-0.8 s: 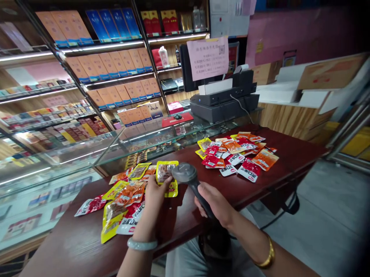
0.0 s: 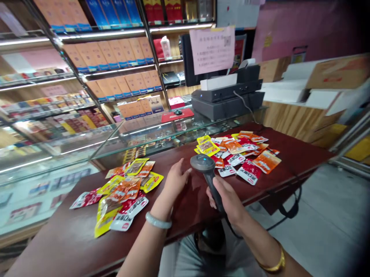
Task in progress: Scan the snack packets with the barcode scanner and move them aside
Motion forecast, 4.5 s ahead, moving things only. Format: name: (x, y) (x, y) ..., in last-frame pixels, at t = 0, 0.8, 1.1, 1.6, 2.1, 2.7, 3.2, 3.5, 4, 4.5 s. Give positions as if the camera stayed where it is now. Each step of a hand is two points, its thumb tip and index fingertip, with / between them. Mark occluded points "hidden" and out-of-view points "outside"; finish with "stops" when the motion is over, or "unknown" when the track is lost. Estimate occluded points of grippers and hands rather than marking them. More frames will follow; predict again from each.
handheld barcode scanner: (209, 176) (194, 190) (195, 191) (199, 186) (200, 167) (196, 167) (197, 172) (190, 177) (189, 181) (187, 189)
orange snack packet: (146, 168) (146, 168) (146, 168) (172, 174) (175, 153) (177, 152) (192, 172) (199, 167) stops
yellow snack packet: (151, 182) (151, 182) (151, 182) (151, 182) (151, 182) (151, 182) (151, 182) (151, 182) (165, 192) (156, 185)
left hand: (189, 171)/(184, 160) (176, 208)/(168, 189) (161, 200)/(160, 205) (165, 177)/(164, 170) (174, 156)/(169, 156) (176, 158)/(172, 156) (187, 160)/(178, 149) (160, 175)/(156, 176) (166, 196)/(155, 190) (159, 191)/(153, 186)
right hand: (211, 177)/(211, 190) (198, 191)/(196, 200) (200, 192)/(199, 202) (205, 186)/(203, 198) (205, 167)/(202, 176) (198, 170)/(196, 179) (203, 171)/(199, 180) (196, 178)/(194, 186) (193, 183)/(191, 189) (193, 190)/(191, 196)

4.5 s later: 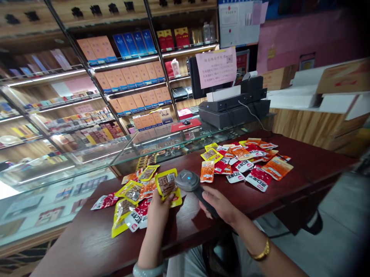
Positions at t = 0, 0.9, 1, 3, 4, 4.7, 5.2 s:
handheld barcode scanner: (197, 191) (198, 189) (199, 187) (202, 196) (191, 210) (205, 185) (181, 191)
yellow snack packet: (168, 186) (177, 183) (184, 176) (191, 173) stops
red and white snack packet: (137, 216) (137, 216) (137, 216) (137, 216) (163, 205) (210, 172) (205, 173)
left hand: (170, 194)/(165, 190) (178, 189)/(173, 188) (184, 186)/(181, 182) unknown
right hand: (202, 191)/(200, 199) (204, 190)/(201, 197) (205, 188)/(200, 195) (206, 196)/(205, 207) (196, 212)/(189, 212) (208, 186)/(203, 191) (182, 190)/(180, 194)

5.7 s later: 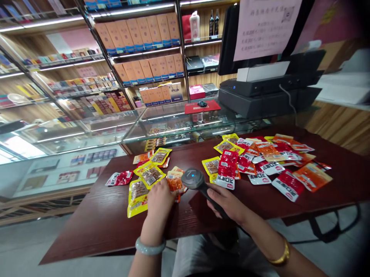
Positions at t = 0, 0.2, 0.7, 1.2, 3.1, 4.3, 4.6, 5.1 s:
handheld barcode scanner: (202, 188) (204, 188) (214, 186) (232, 179) (222, 176) (224, 183) (226, 182) (221, 182)
orange snack packet: (175, 183) (177, 184) (186, 178) (212, 152) stops
yellow snack packet: (160, 156) (160, 156) (160, 156) (160, 156) (160, 156) (178, 157) (187, 166) (193, 168)
left hand: (178, 188)/(166, 185) (177, 188)/(170, 182) (184, 181)/(181, 173) (204, 168)/(200, 153) (192, 158)/(189, 154) (174, 152)/(168, 149) (178, 154)/(179, 157) (180, 159)/(180, 168)
right hand: (207, 189)/(199, 190) (209, 189)/(200, 190) (222, 188)/(210, 187) (239, 181)/(226, 181) (228, 177)/(223, 184) (232, 185)/(222, 190) (235, 186)/(224, 189) (229, 185)/(219, 189)

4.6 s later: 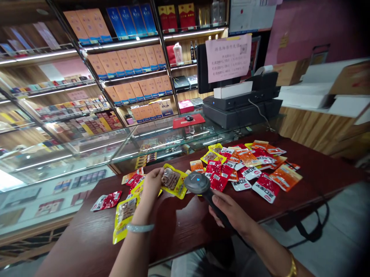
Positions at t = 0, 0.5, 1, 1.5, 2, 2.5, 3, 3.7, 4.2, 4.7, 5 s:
handheld barcode scanner: (207, 193) (202, 193) (203, 194) (196, 199) (201, 201) (197, 206) (203, 193) (158, 210) (156, 211) (175, 203) (197, 186)
yellow snack packet: (173, 181) (178, 182) (200, 173) stops
yellow snack packet: (139, 189) (139, 189) (139, 189) (150, 189) (162, 187) (162, 182) (181, 172) (185, 173) stops
large yellow snack packet: (125, 217) (125, 217) (125, 217) (125, 217) (125, 217) (125, 217) (125, 217) (130, 215) (130, 213) (158, 203) (197, 175)
left hand: (165, 170)/(166, 172) (167, 174)/(167, 183) (172, 175)/(170, 172) (156, 198)/(144, 179) (164, 184)/(156, 176) (161, 180)/(150, 172) (182, 170)/(176, 163) (132, 218)/(114, 213) (129, 216)/(125, 221) (157, 202)/(153, 205) (187, 184)/(186, 176)
right hand: (213, 196)/(207, 200) (207, 195)/(202, 201) (206, 195)/(205, 204) (200, 201)/(194, 204) (205, 203)/(199, 206) (201, 208)/(193, 209) (206, 194)/(207, 205) (160, 209)/(165, 220) (158, 210)/(161, 219) (178, 204)/(176, 211) (200, 188)/(199, 195)

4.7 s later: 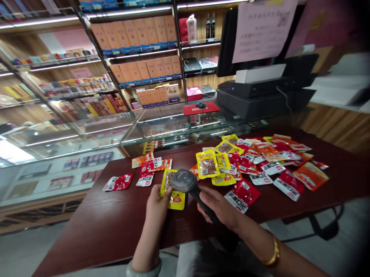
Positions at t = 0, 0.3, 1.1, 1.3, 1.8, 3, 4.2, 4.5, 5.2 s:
handheld barcode scanner: (194, 191) (220, 176) (212, 186) (216, 186) (220, 187) (221, 181) (212, 187) (219, 182) (199, 192)
large yellow snack packet: (173, 189) (215, 165) (229, 162) stops
red and white snack packet: (151, 165) (151, 165) (163, 169) (178, 173) (186, 174) hidden (214, 167) stops
orange snack packet: (165, 164) (165, 164) (164, 176) (172, 182) hidden (180, 189) (207, 161) (213, 156) (216, 158)
red and white snack packet: (146, 177) (146, 177) (146, 177) (146, 177) (146, 177) (146, 177) (146, 177) (146, 177) (159, 179)
left hand: (171, 188)/(165, 191) (202, 172)/(202, 164) (187, 182)/(183, 170) (186, 190)/(186, 183) (187, 178)/(175, 176) unknown
right hand: (200, 193)/(194, 199) (226, 178)/(220, 186) (218, 187)/(212, 193) (221, 188)/(216, 195) (227, 188)/(219, 195) (228, 182)/(224, 192) (219, 188)/(214, 197) (227, 184)/(219, 191) (204, 195)/(199, 199)

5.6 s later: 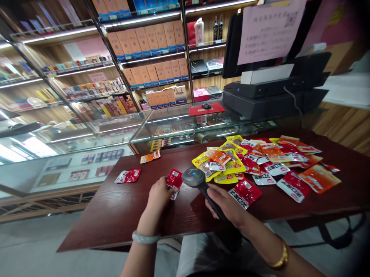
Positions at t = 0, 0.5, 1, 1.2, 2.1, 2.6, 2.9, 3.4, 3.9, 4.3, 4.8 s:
handheld barcode scanner: (202, 187) (201, 183) (185, 167) (172, 167) (181, 176) (194, 175) (196, 175) (191, 177) (188, 179) (196, 180) (201, 183)
red and white snack packet: (174, 183) (177, 181) (185, 164) (185, 164) (185, 164) (185, 164) (185, 164) hidden hidden hidden hidden
orange snack packet: (150, 157) (150, 157) (150, 157) (154, 156) (164, 174) (173, 174) (178, 173) (190, 185) stops
red and white snack packet: (128, 176) (128, 176) (128, 176) (128, 176) (128, 176) (128, 176) (128, 176) (126, 177) (153, 181) (172, 182) (169, 188)
left hand: (174, 188)/(167, 179) (179, 185)/(173, 181) (168, 157)/(165, 151) (156, 156)/(154, 152) (164, 180)/(155, 180) (176, 180)/(170, 178) (181, 180)/(176, 177) (158, 172)/(147, 168) (170, 186)/(165, 175) (165, 184)/(167, 171) (171, 190)/(164, 183)
right hand: (206, 188)/(202, 194) (205, 184)/(204, 193) (187, 167)/(190, 177) (173, 165)/(176, 175) (183, 173)/(185, 183) (198, 174)/(198, 184) (200, 173)/(200, 183) (192, 177)/(196, 187) (190, 179)/(194, 189) (198, 180)/(201, 190) (205, 185)/(200, 190)

